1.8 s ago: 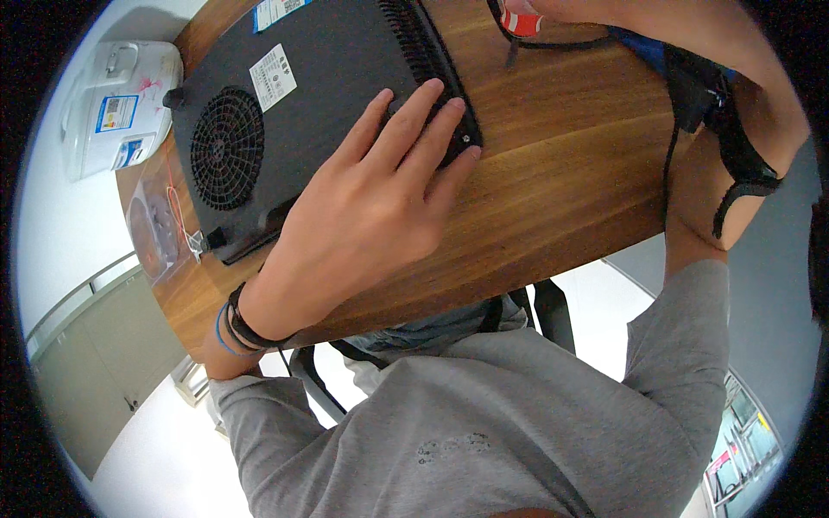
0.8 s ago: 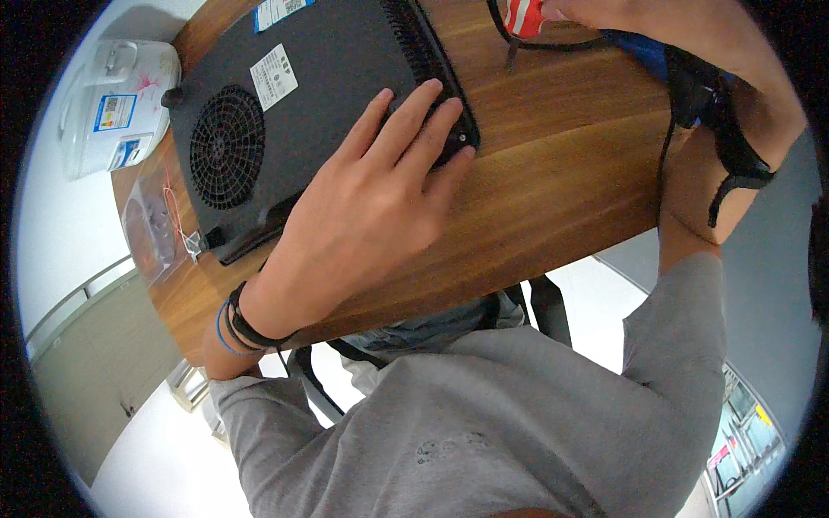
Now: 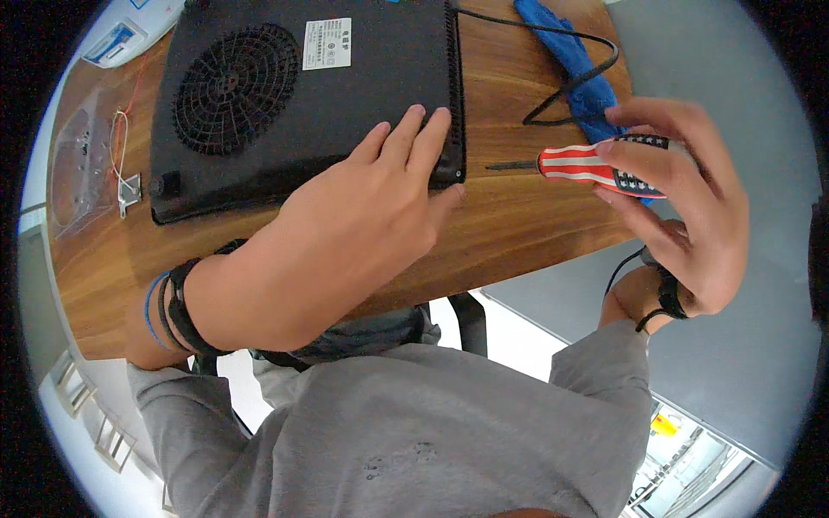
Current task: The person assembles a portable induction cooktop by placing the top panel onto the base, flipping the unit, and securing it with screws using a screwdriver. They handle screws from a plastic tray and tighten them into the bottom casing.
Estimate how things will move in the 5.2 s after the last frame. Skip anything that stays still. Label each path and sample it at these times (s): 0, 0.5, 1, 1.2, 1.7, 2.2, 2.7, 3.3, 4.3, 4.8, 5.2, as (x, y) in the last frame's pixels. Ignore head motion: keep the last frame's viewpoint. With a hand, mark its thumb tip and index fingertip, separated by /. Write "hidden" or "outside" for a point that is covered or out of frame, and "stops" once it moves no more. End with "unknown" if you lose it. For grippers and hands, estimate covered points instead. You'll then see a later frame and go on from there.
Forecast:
stars-and-stripes screwdriver: (576, 164) (549, 176) (542, 175) (541, 176) (537, 175) (534, 156) (525, 160) (531, 147) (530, 155) (524, 152) (524, 151)
left hand: (397, 215)/(439, 173) (376, 210)/(409, 160) (380, 207)/(411, 157) (380, 205)/(411, 156) (380, 207)/(412, 157) (380, 207)/(410, 156) (376, 204)/(410, 156) (379, 208)/(412, 145) (392, 199)/(430, 153) (384, 198)/(420, 153) (384, 200)/(423, 154)
right hand: (607, 194)/(611, 153) (581, 211)/(576, 169) (574, 210)/(564, 168) (573, 210)/(564, 168) (571, 207)/(557, 169) (565, 188)/(565, 116) (563, 174)/(556, 110) (585, 166)/(577, 103) (564, 180)/(578, 119) (548, 175)/(558, 117) (548, 166)/(558, 105)

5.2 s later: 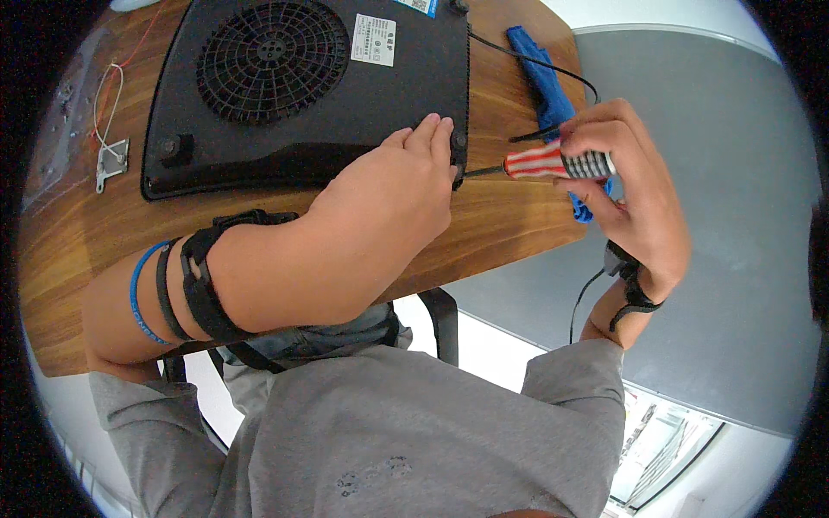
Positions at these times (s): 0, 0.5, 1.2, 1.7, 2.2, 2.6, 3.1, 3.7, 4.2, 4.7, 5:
stars-and-stripes screwdriver: (539, 163) (538, 173) (535, 173) (537, 163) (541, 170) (540, 168) (543, 173) (539, 166) (547, 163) (557, 131) (541, 133)
left hand: (395, 196)/(432, 156) (393, 195)/(432, 156) (375, 211)/(436, 148) (393, 189)/(425, 154) (402, 183)/(437, 155) (407, 185)/(444, 157) (405, 183)/(447, 152) (408, 184)/(448, 152) (407, 179)/(457, 146) (434, 146)/(448, 127) (432, 146)/(447, 128)
right hand: (553, 176)/(573, 132) (560, 188)/(575, 145) (556, 198)/(574, 153) (561, 173)/(579, 132) (558, 182)/(583, 143) (557, 178)/(582, 146) (558, 188)/(584, 148) (556, 182)/(580, 136) (544, 177)/(591, 125) (555, 124)/(584, 92) (538, 131)/(559, 95)

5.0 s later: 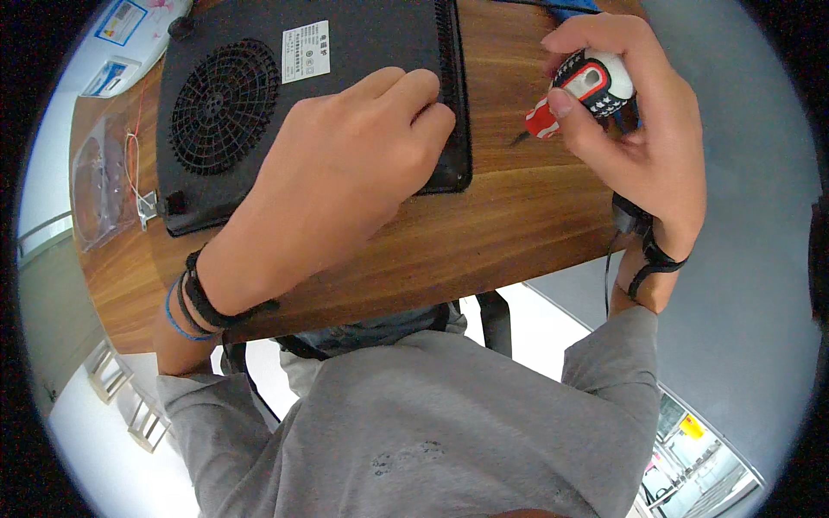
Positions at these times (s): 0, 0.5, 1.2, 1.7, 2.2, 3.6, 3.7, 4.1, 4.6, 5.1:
black induction cooktop: (299, 95) (299, 95) (332, 103) (365, 107) (403, 90) (457, 34) (459, 29) (456, 22) (391, 21) (379, 30)
stars-and-stripes screwdriver: (554, 110) (583, 135) (533, 161) (503, 178) hidden hidden hidden hidden hidden hidden
clear plastic screw tray: (102, 181) (102, 181) (102, 181) (102, 181) (102, 181) (102, 181) (105, 181) (141, 171) (156, 161) (129, 174)
metal bracket with white and red wires: (146, 207) (146, 207) (146, 207) (146, 207) (146, 207) (156, 210) (157, 210) (232, 208) stops
left hand: (420, 149)/(429, 125) (313, 140)/(333, 72) (290, 283)/(282, 206) (230, 167)/(223, 111) (336, 332)/(342, 283) (146, 207)/(112, 164) (141, 204)/(120, 169) (199, 211)/(184, 153) (140, 183)/(148, 149) (162, 190)/(174, 168)
right hand: (552, 107)/(565, 49) (557, 146)/(545, 97) (544, 149)/(502, 81) (465, 200)/(486, 97) (573, 97)/(540, 18) (521, 59)/(516, 9) (528, 52)/(511, 6) (516, 46)/outside (387, 81)/(327, 8) (383, 104)/(315, 36)

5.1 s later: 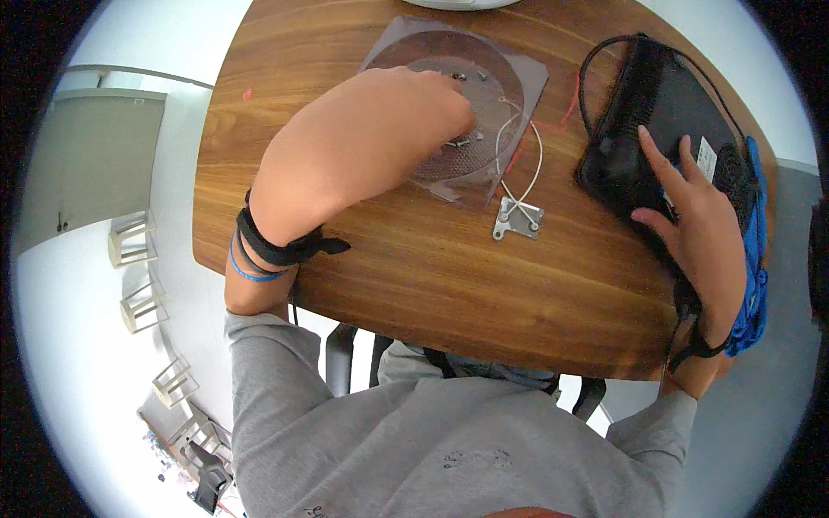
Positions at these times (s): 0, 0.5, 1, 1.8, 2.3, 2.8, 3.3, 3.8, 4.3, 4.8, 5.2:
stars-and-stripes screwdriver: hidden hidden hidden (701, 235) (674, 212) (668, 210) (673, 208) (672, 206) (667, 208) (670, 206) (673, 206)
small silver screw: hidden hidden hidden hidden (525, 131) (534, 141) (539, 134) (541, 135) (539, 136) (543, 139) (549, 149)
left hand: (425, 137)/(450, 125) (436, 131)/(443, 126) (507, 165)/(525, 151) (531, 138)/(516, 121) (523, 142)/(503, 113) (530, 150)/(512, 122) (534, 148)/(513, 121) (534, 148)/(516, 120) (530, 145)/(523, 118) (537, 147)/(531, 123) (539, 157)/(541, 125)
right hand: (648, 209)/(644, 129) (642, 210)/(637, 130) (641, 204)/(635, 126) (695, 276)/(748, 272) (687, 249)/(735, 288) (682, 255)/(732, 292) (686, 259)/(731, 294) (686, 261)/(730, 296) (681, 254)/(727, 293) (677, 245)/(712, 247) (690, 248)/(713, 229)

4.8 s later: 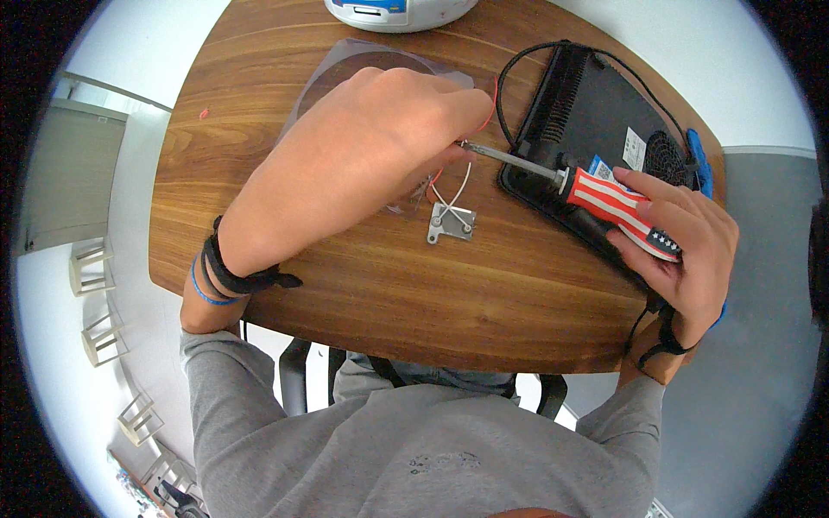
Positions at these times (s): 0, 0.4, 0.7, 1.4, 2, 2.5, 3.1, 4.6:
stars-and-stripes screwdriver: (598, 196) (600, 193) (616, 185) (611, 189) (596, 176) (588, 174) (589, 154) (590, 151)
small silver screw: (462, 144) (471, 153) (500, 149) (518, 182) (514, 179) stops
left hand: (459, 152)/(450, 129) (462, 162)/(461, 131) (454, 186)/(475, 141) (473, 278)/(501, 208) (477, 278)/(502, 212) (477, 279)/(499, 215) (472, 268)/(495, 213) (463, 249)/(485, 214)
right hand: (611, 232)/(646, 227) (624, 233)/(642, 206) (639, 218)/(658, 194) (645, 216)/(635, 192) (630, 196)/(612, 171) (626, 192)/(601, 164) (631, 167)/(615, 110) (638, 163)/(634, 105)

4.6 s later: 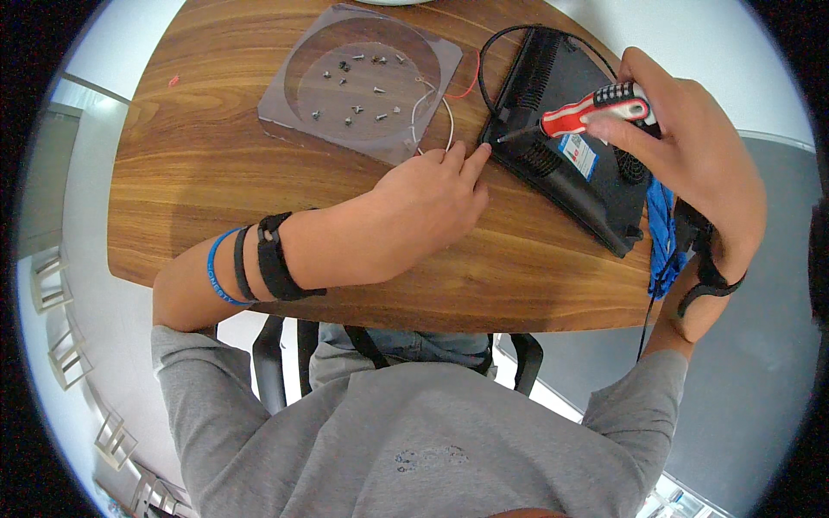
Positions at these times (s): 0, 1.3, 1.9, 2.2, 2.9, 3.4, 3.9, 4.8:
right hand: (618, 130)/(616, 79) (601, 127)/(595, 76) (600, 111)/(609, 70) (606, 121)/(610, 83) (606, 134)/(620, 92) (598, 128)/(613, 78) (595, 127)/(616, 83) (611, 142)/(629, 99)

